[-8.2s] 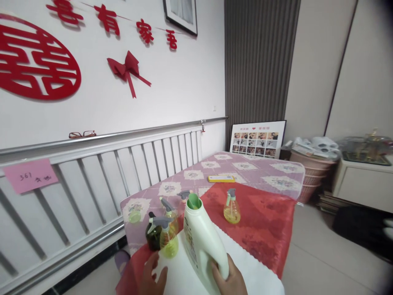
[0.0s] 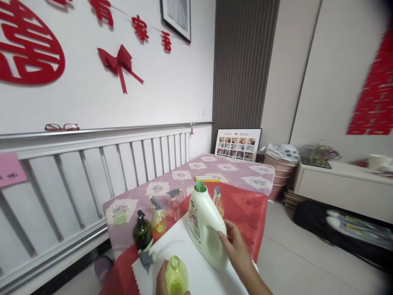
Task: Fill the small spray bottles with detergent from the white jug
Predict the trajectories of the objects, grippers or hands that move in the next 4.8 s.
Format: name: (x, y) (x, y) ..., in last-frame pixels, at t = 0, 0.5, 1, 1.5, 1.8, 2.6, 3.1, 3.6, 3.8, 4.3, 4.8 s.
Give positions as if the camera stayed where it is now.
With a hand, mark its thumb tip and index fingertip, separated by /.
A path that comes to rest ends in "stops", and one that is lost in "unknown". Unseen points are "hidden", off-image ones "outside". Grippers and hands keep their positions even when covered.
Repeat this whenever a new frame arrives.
white detergent jug: (206, 228) (208, 227) (208, 227) (207, 227) (206, 228) (207, 227) (207, 227) (207, 227) (207, 227) (206, 227) (223, 238)
right hand: (219, 230)/(221, 222) (216, 236)/(214, 232) (216, 236)/(214, 233) (214, 235)/(215, 231) (214, 238)/(215, 234) (224, 272)/(221, 278) (215, 254)/(213, 282) (232, 247)/(230, 261) (234, 236)/(235, 233) (214, 228)/(213, 223) (229, 219)/(225, 216)

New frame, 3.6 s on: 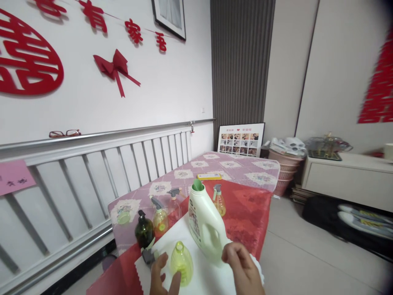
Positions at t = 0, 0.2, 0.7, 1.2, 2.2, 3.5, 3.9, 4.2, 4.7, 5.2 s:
white detergent jug: (206, 224) (206, 224) (204, 225) (219, 235) (229, 239) (232, 241) (232, 240) (232, 240) stops
yellow-green spray bottle: (182, 264) (182, 264) (182, 263) (175, 261) stops
left hand: (171, 269)/(164, 257) (179, 277)/(166, 254) (183, 284)/(169, 253) (177, 278)/(163, 255) (178, 280)/(165, 255) (179, 283)/(166, 254) stops
right hand: (228, 244)/(227, 257) (231, 233)/(233, 230) (212, 225)/(212, 221) (224, 216)/(221, 214) (232, 220)/(225, 219) (230, 220)/(224, 219) unknown

